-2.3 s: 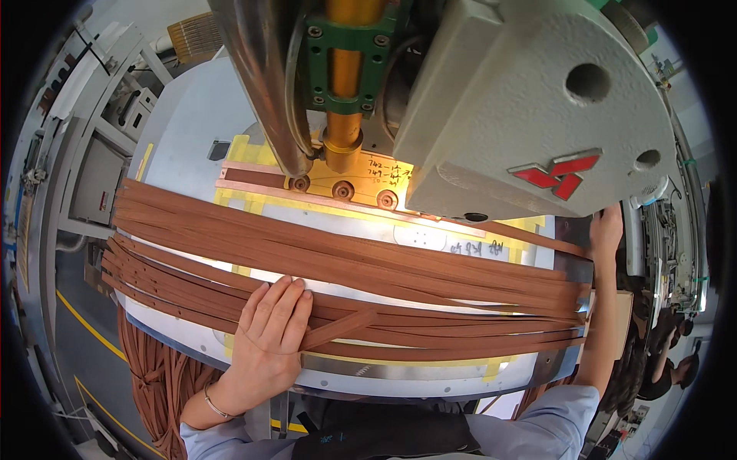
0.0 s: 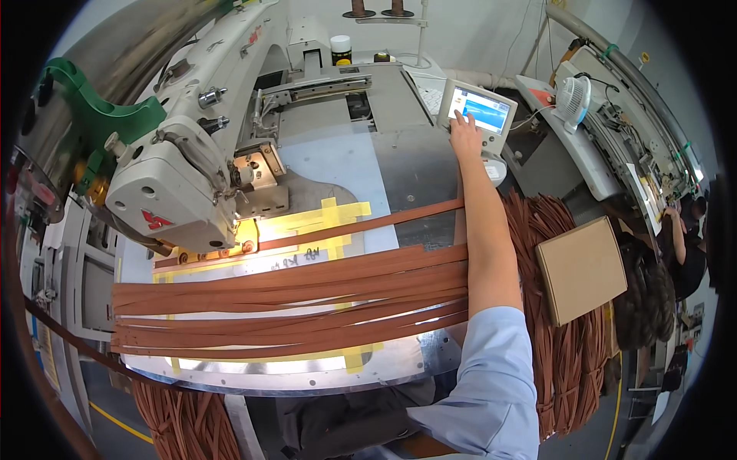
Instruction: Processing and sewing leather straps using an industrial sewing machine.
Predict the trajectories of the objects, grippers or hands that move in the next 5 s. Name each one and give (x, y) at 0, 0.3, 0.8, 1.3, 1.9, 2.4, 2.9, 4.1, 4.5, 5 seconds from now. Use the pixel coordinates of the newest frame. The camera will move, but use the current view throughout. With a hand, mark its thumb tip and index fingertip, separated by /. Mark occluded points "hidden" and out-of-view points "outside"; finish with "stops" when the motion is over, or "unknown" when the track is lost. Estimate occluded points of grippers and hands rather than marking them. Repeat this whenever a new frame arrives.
brown leather strap with punched holes: hidden (149, 385) (213, 352) (216, 335) (233, 344) (234, 344) (235, 343) (232, 339) (229, 328) (216, 357)
right hand: (452, 127)/(453, 123) (454, 128)/(454, 123) (464, 127)/(465, 121) (469, 125)/(469, 117) (470, 127)/(468, 116) (471, 128)/(470, 117) (470, 130)/(471, 117) (476, 125)/(475, 115) (521, 155)/(516, 136) (580, 211)/(576, 201)

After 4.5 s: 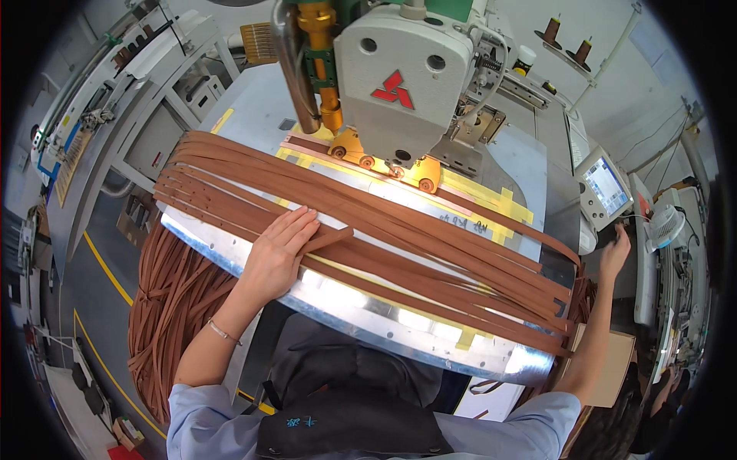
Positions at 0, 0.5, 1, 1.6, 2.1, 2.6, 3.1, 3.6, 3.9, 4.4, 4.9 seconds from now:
brown leather strap with punched holes: (326, 240) (309, 265) (298, 356) (293, 316) (286, 313) (306, 264) (390, 187) (384, 179) (376, 178) (353, 176) (366, 191)
bunch of brown leather straps: (366, 228) (366, 228) (366, 228) (366, 228) (366, 228) (366, 228) (366, 228) (366, 228) (345, 220) (316, 220) (319, 235)
small thread snips: hidden hidden hidden (410, 340) (400, 344) (561, 354) (580, 268) (560, 262) (490, 249) (472, 253) (516, 279)
left hand: (303, 247)/(315, 222) (309, 253)/(322, 235) (217, 282)/(294, 290) (206, 282)/(213, 273) (184, 249)/(209, 263) (111, 163)/(121, 174) (213, 109)/(219, 120) (233, 148)/(236, 135) (262, 218)/(263, 157) (288, 227)/(283, 173) (337, 253)/(321, 205)
right hand: (615, 244)/(620, 227) (631, 317)/(633, 307) (339, 370)/(323, 354) (375, 341)/(372, 337) (368, 352)/(367, 354) (531, 368)/(532, 353) (566, 266)/(563, 265) (550, 259)/(550, 250) (489, 247)/(483, 230) (478, 248)/(467, 230) (519, 270)/(507, 252)

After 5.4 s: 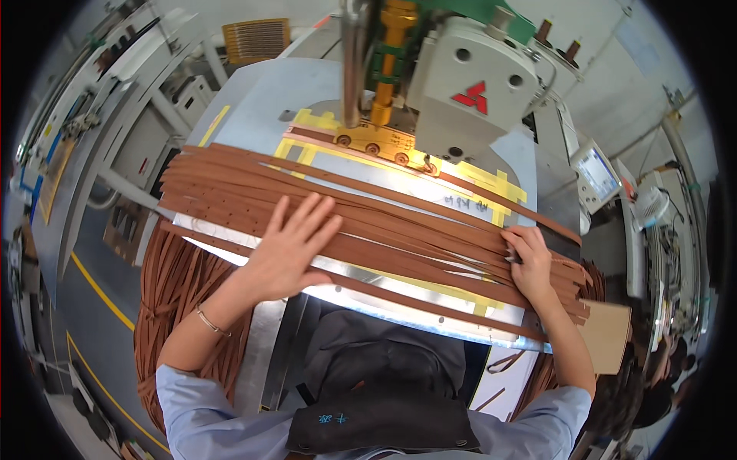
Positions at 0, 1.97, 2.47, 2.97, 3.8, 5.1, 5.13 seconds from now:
brown leather strap with punched holes: (386, 193) (387, 203) (389, 199) (367, 185) (386, 186) stops
small thread snips: (512, 255) (451, 230) (432, 217) (393, 194) (391, 153) (426, 169) (426, 170)
right hand: (516, 249)/(506, 232) (465, 229)/(448, 216) (438, 219)/(431, 207) (404, 200)/(399, 186) (387, 162)/(393, 152) (422, 179)/(431, 176) (422, 179)/(431, 175)

